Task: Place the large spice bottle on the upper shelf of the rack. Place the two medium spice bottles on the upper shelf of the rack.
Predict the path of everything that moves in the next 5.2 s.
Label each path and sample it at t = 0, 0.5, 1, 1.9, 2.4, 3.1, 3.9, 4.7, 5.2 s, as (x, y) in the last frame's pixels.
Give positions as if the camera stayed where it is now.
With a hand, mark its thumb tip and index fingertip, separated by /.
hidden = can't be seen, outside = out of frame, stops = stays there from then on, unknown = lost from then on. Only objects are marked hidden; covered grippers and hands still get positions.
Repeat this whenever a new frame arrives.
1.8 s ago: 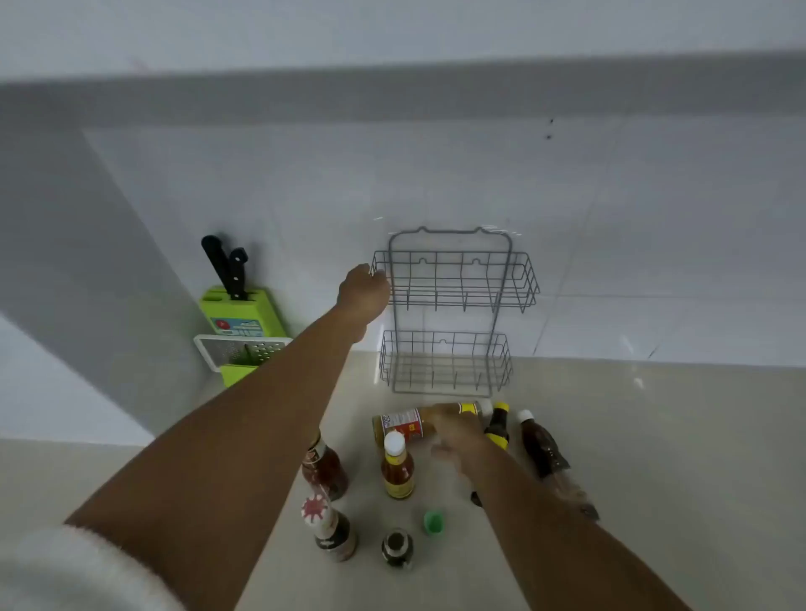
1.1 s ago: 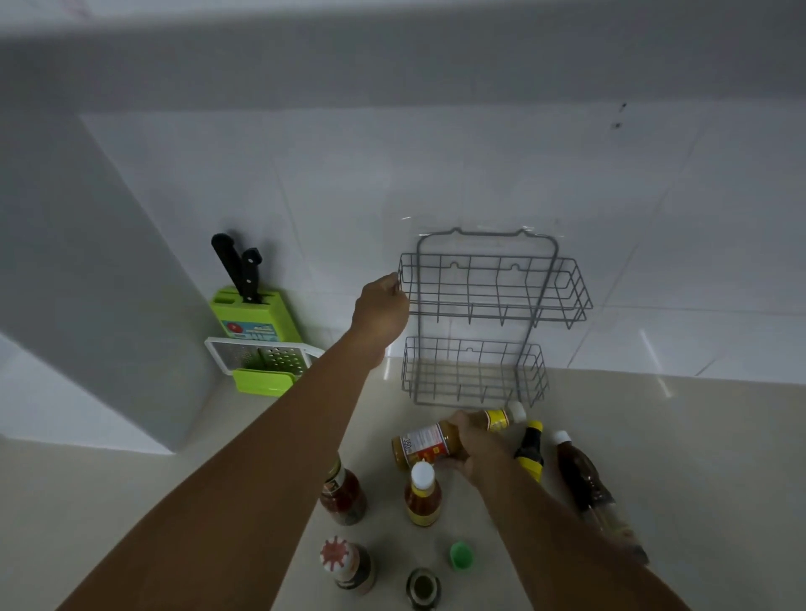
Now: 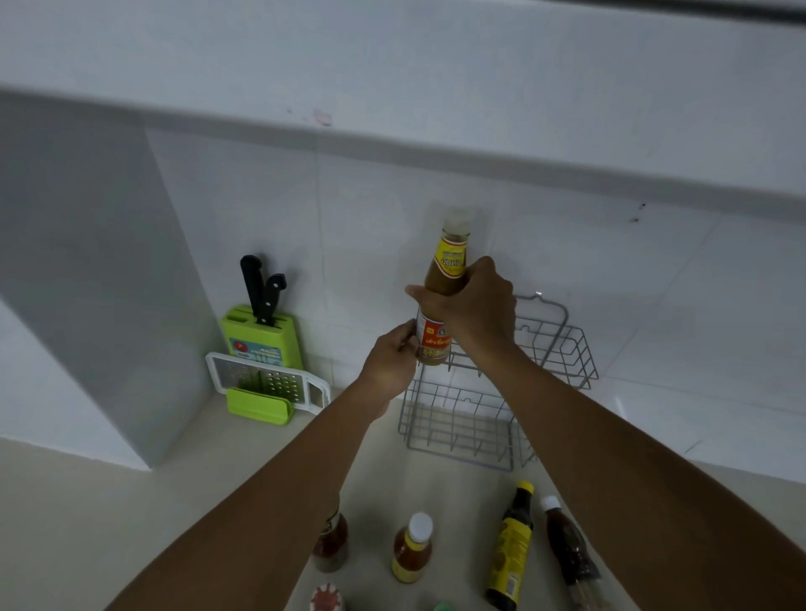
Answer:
tall tan sauce bottle: (442, 290) (441, 294) (443, 296) (444, 323) stops
yellow-capped Maggi bottle: (511, 551) (511, 551) (511, 551) (511, 551) (523, 551) (575, 331) (505, 313) (482, 327) (478, 327)
dark bottle with white cap: (576, 562) (576, 562) (576, 562) (576, 562) (581, 577) (618, 358) (530, 323) (516, 323) (507, 322)
left hand: (411, 335)/(424, 323) (413, 334)/(422, 320) (411, 337)/(427, 325) (541, 526)/(520, 487) (532, 556)/(510, 530) (595, 329)/(549, 268) (519, 327)/(498, 284) (489, 276)/(486, 260) (493, 282)/(484, 262)
right hand: (405, 287)/(456, 277) (418, 318)/(435, 278) (416, 318)/(442, 284) (595, 522)/(602, 504) (580, 596)/(589, 596) (595, 381)/(617, 354) (525, 355)/(529, 315) (522, 338)/(523, 308) (515, 338)/(515, 308)

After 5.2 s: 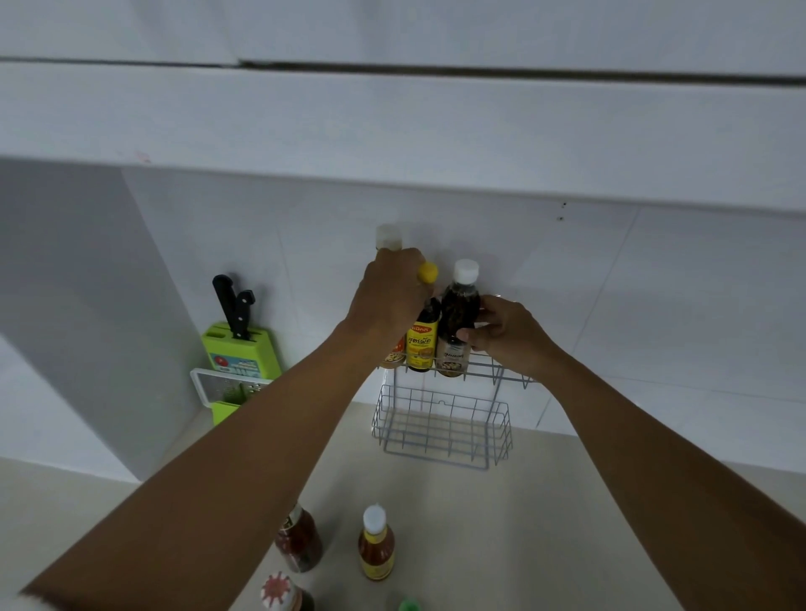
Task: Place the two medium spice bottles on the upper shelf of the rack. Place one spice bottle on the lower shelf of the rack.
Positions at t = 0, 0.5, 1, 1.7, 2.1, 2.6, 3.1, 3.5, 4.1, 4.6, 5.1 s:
red sauce bottle with gold lid: (298, 538) (298, 538) (298, 538) (281, 499) (270, 462) (280, 460) (321, 415) (375, 398) (388, 401) (380, 406) (382, 408)
left hand: (428, 284)/(421, 267) (424, 272)/(410, 235) (249, 474)/(272, 448) (300, 531)/(295, 520) (307, 465)/(307, 457) (341, 466)/(326, 464) (352, 422)/(342, 418) (388, 452)/(376, 386) (371, 439)/(385, 421) (368, 440)/(382, 425) (362, 454)/(373, 428)
right hand: (461, 336)/(462, 309) (464, 336)/(474, 294) (334, 466)/(316, 443) (254, 498)/(274, 467) (288, 384)/(307, 389) (300, 373)/(324, 384) (328, 365)/(342, 379) (366, 408)/(375, 383) (391, 416)/(394, 387) (378, 399)/(390, 373) (378, 404)/(394, 387)

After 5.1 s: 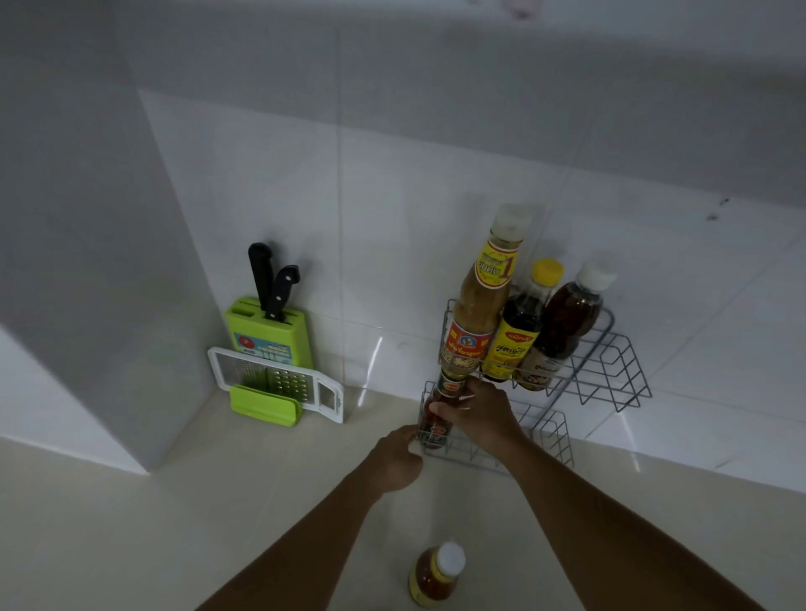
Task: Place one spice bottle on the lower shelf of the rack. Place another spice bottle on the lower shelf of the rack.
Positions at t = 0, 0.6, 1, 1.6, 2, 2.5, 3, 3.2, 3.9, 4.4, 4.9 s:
orange sauce bottle with white cap: (436, 576) (436, 576) (437, 569) (443, 489) (458, 495) (477, 495) (500, 462) (505, 450) (476, 418) (473, 419) (481, 422)
left hand: (411, 462)/(418, 430) (403, 571)/(430, 513) (437, 603)/(454, 543) (457, 538)/(461, 502) (465, 550)/(468, 521) (485, 542)/(485, 481) (478, 506)/(484, 434) (428, 499)/(433, 447) (431, 450)/(439, 416) (426, 452)/(436, 414) (422, 469)/(420, 434)
right hand: (432, 408)/(447, 388) (439, 521)/(437, 489) (455, 568)/(447, 542) (502, 457)/(528, 481) (538, 439)/(551, 474) (557, 444)/(569, 495) (484, 480)/(497, 442) (488, 462)/(502, 429) (466, 418)/(475, 404) (464, 421)/(476, 406) (476, 444)/(493, 407)

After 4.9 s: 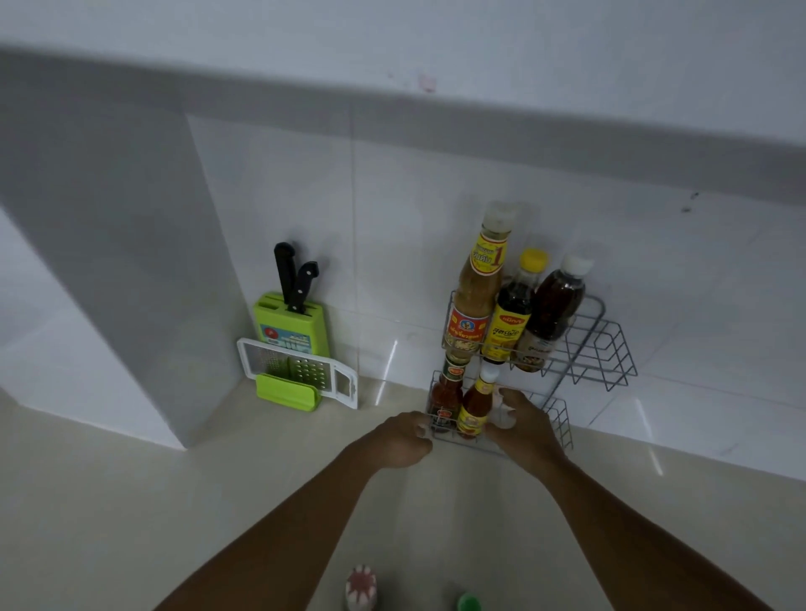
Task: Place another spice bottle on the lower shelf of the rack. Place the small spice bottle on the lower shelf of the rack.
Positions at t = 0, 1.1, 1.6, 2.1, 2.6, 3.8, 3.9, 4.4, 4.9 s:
small dark bottle with green label: hidden outside (524, 505) (517, 477) (501, 483) (509, 423) (512, 412) (535, 414) (509, 416)
green bottle cap: (469, 603) outside (583, 480) (558, 466) (536, 472) (545, 395) (541, 386) (563, 398) (522, 399)
left hand: (428, 445)/(427, 416) outside (545, 522)/(543, 476) (533, 509)/(538, 449) (514, 525)/(516, 493) (515, 447)/(518, 367) (514, 447)/(522, 362) (430, 421)/(436, 392) (436, 419)/(444, 404)
right hand: (479, 425)/(495, 393) outside (569, 504)/(569, 451) (559, 484)/(546, 452) (538, 419)/(542, 485) (524, 394)/(533, 413) (513, 404)/(522, 395) (535, 410)/(550, 397) (508, 417)/(513, 396)

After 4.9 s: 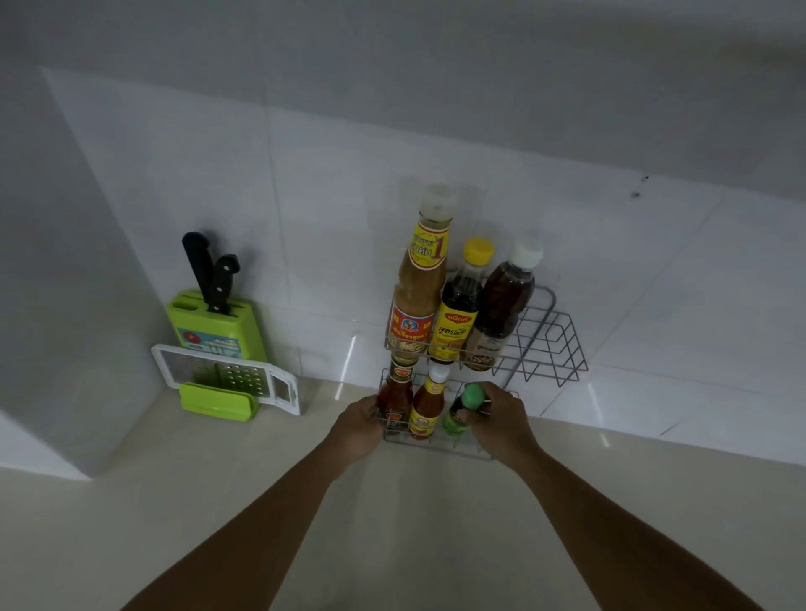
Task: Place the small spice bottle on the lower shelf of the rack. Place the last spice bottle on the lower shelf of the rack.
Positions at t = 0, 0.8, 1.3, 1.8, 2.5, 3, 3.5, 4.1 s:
dark bottle with red-and-white cap: outside outside outside outside (399, 553) (405, 561) (490, 488) (505, 409)
left hand: (383, 423)/(392, 405) (364, 451)/(367, 418) outside/(284, 608) outside (416, 598)/(407, 545) (450, 590)/(447, 567) (500, 557)/(481, 472) (383, 437)/(361, 398)
right hand: (459, 415)/(464, 393) (453, 441)/(474, 393) (428, 527)/(422, 487) outside/(327, 604) (462, 465)/(463, 480) (485, 441)/(479, 451) (473, 508)/(484, 477) (505, 423)/(507, 401)

